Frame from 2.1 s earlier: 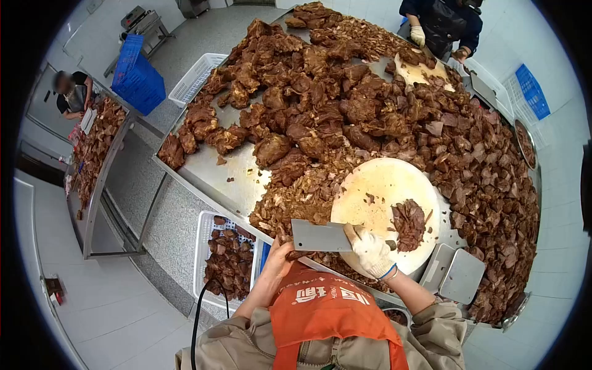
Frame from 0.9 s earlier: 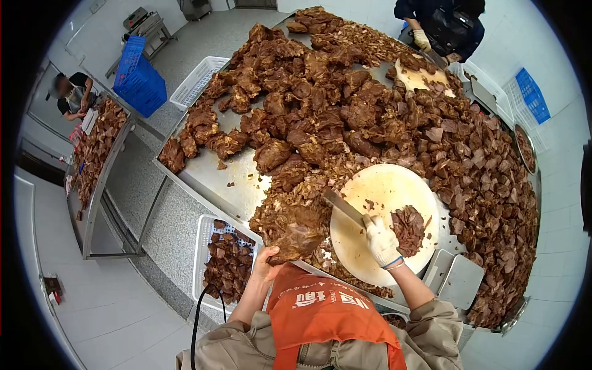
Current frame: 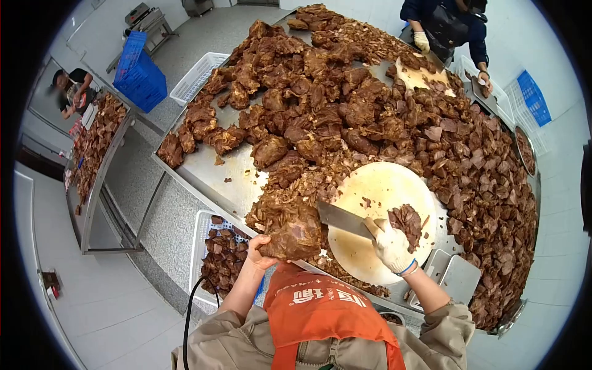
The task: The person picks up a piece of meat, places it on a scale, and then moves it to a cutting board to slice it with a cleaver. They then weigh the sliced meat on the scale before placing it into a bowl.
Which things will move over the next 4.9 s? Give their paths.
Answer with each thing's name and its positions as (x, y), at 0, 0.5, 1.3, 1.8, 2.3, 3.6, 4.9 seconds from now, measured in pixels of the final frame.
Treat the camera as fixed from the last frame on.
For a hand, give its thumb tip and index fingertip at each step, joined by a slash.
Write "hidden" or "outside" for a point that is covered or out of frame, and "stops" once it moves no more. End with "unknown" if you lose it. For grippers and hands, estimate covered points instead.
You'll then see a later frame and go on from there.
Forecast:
steel cleaver: (352, 223) (317, 237) (335, 217) (323, 234) (322, 237) (314, 228) (348, 243)
large chunk of braised meat: (294, 236) (305, 217) (303, 225) (297, 244) (290, 252) (290, 247) (306, 230)
left hand: (262, 238)/(287, 230) (301, 244)/(293, 223) (304, 242)/(286, 217) (287, 245)/(287, 222) (271, 241)/(286, 224) (261, 236)/(279, 222) (286, 226)/(301, 222)
right hand: (376, 237)/(369, 219) (348, 255)/(342, 231) (359, 235)/(357, 219) (348, 247)/(344, 227) (353, 246)/(344, 224) (350, 233)/(335, 218) (371, 262)/(367, 244)

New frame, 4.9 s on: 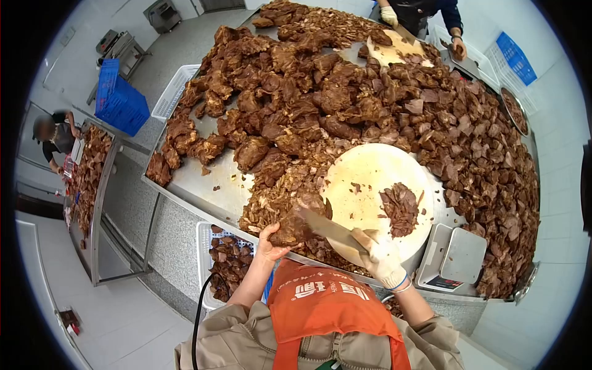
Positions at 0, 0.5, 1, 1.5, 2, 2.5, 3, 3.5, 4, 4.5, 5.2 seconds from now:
steel cleaver: (337, 232) (320, 237) (297, 236) (300, 229) (298, 230) (295, 245) (304, 239) (288, 235) (298, 223) (331, 190) (396, 220)
large chunk of braised meat: (296, 225) (301, 216) (285, 251) (287, 212) (285, 251) (273, 251) (261, 250) (270, 247) (279, 242) (280, 228) (342, 222)
left hand: (274, 225)/(289, 218) (274, 228)/(287, 220) (260, 234)/(274, 225) (265, 239)/(277, 225) (258, 237)/(275, 224) (255, 232)/(277, 226) (256, 236)/(278, 224) (255, 239)/(269, 228) (263, 245)/(271, 226) (258, 245)/(270, 225) (346, 206)/(345, 189)
right hand: (364, 249)/(355, 231) (350, 239)/(339, 221) (331, 240)/(314, 222) (332, 236)/(318, 219) (331, 235)/(314, 216) (329, 246)/(310, 227) (341, 231)/(324, 215) (324, 240)/(306, 223) (330, 234)/(316, 215) (342, 215)/(341, 207) (391, 243)/(389, 245)

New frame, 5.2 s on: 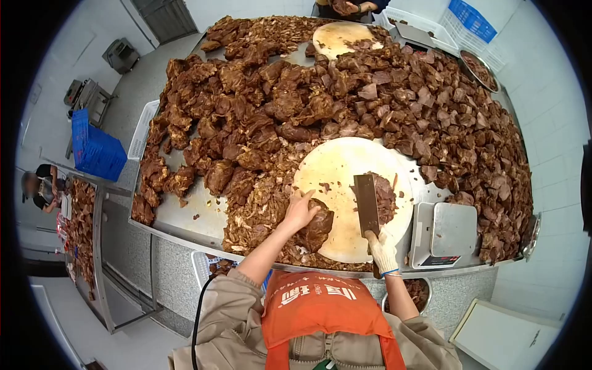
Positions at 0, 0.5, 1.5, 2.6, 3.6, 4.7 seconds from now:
steel cleaver: (368, 211) (345, 228) (366, 235) (354, 238) (285, 244) (278, 207)
large chunk of braised meat: (314, 225) (312, 223) (309, 220) (313, 246) (289, 222) (248, 231)
left hand: (316, 208)/(312, 191) (304, 207)/(305, 205) (242, 214)/(251, 209) (307, 243)/(308, 230) (291, 249)/(278, 228) (254, 240)/(238, 233)
right hand: (367, 235)/(367, 237) (352, 245)/(349, 244) (367, 255)/(364, 247) (360, 260)/(362, 252) (313, 249)/(295, 237) (286, 231)/(279, 216)

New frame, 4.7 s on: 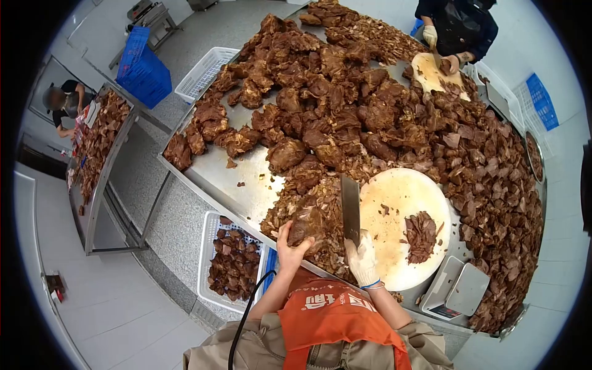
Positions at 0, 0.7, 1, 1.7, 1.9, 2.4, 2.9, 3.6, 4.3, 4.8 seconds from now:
steel cleaver: (352, 216) (328, 224) (375, 214) (378, 243) (378, 240) (378, 243) (380, 245) (381, 250) stops
large chunk of braised meat: (307, 227) (309, 244) (307, 241) (366, 213) stops
left hand: (310, 238)/(293, 223) (297, 240)/(306, 237) (286, 241)/(300, 238) (379, 193)/(356, 179) (513, 132)/(496, 100) (228, 301)/(211, 288) (228, 288)/(213, 277) (205, 324)/(196, 318) (262, 299)/(255, 290) (279, 298)/(273, 288)
right hand: (350, 243)/(350, 226) (356, 241)/(348, 220) (381, 237)/(381, 218) (389, 262)/(396, 249) (382, 265)/(393, 251) (376, 272)/(391, 259) (383, 274)/(393, 262) (395, 278)/(404, 264) (405, 275)/(414, 262) (396, 292)/(409, 280)

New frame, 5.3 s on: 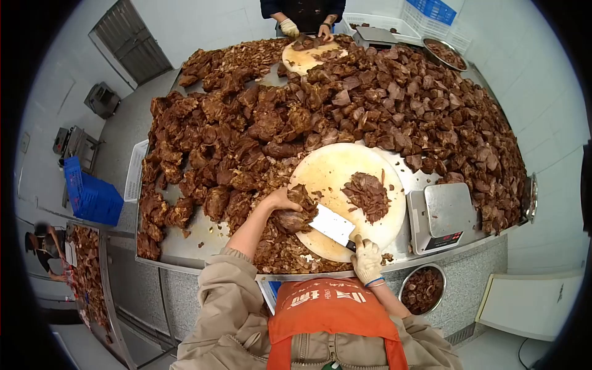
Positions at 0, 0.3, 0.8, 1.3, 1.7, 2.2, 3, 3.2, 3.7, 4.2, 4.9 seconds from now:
steel cleaver: (336, 228) (338, 228) (338, 229) (346, 237) (343, 230) (351, 241) (357, 238) (352, 235) (349, 238) (350, 238) (352, 244)
large chunk of braised meat: (297, 210) (300, 219) (430, 200) (455, 203) (457, 203) (457, 204) (474, 198) (478, 178) (471, 179) (468, 181) (461, 188)
left hand: (300, 212)/(289, 190) (301, 219)/(290, 195) (436, 189)/(421, 179) (451, 188)/(440, 184) (414, 223)/(415, 221) (454, 189)/(437, 185) (476, 175)/(470, 177) (472, 146)/(473, 150) (462, 148)/(463, 151) (461, 150)/(462, 154) (453, 162)/(453, 166)
right hand: (355, 257)/(361, 235) (359, 253)/(361, 232) (364, 253)/(365, 234) (376, 252)/(372, 236) (376, 256)/(372, 240) (378, 258)/(373, 241) (386, 262)/(383, 245) (383, 260)/(380, 241) (380, 261)/(376, 242) (381, 261)/(376, 241) (381, 263)/(374, 246)

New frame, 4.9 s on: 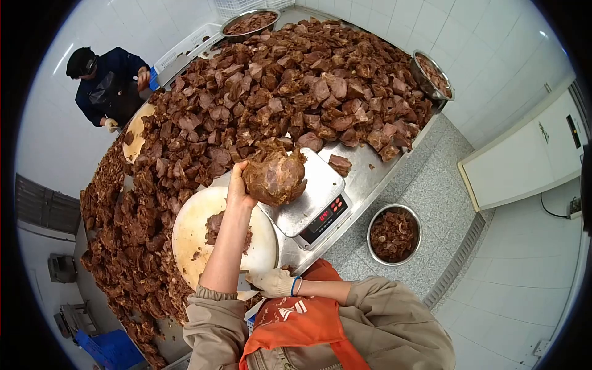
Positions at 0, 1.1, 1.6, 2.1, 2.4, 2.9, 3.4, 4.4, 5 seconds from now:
steel cleaver: (241, 281) (242, 285) (211, 284) (227, 274) (220, 275) (239, 286) (218, 292) (221, 272) (225, 273)
large chunk of braised meat: (275, 174) (275, 177) (290, 183) (285, 185) (285, 185) (285, 185) (296, 177) (158, 305) (187, 290)
left hand: (244, 159)/(256, 156) (245, 161)/(257, 160) (265, 176)/(262, 176) (365, 210)/(367, 188) (324, 187)/(338, 179) (243, 184)/(238, 185) (280, 170)/(284, 168) (195, 297)/(179, 291) (204, 291)/(188, 276)
right hand: (264, 290)/(249, 278) (260, 289)/(247, 279) (264, 289)/(248, 279) (269, 276)/(260, 271) (267, 283)/(255, 273) (264, 290)/(248, 281) (258, 294)/(258, 289) (244, 297)/(243, 279) (242, 292)/(239, 278)

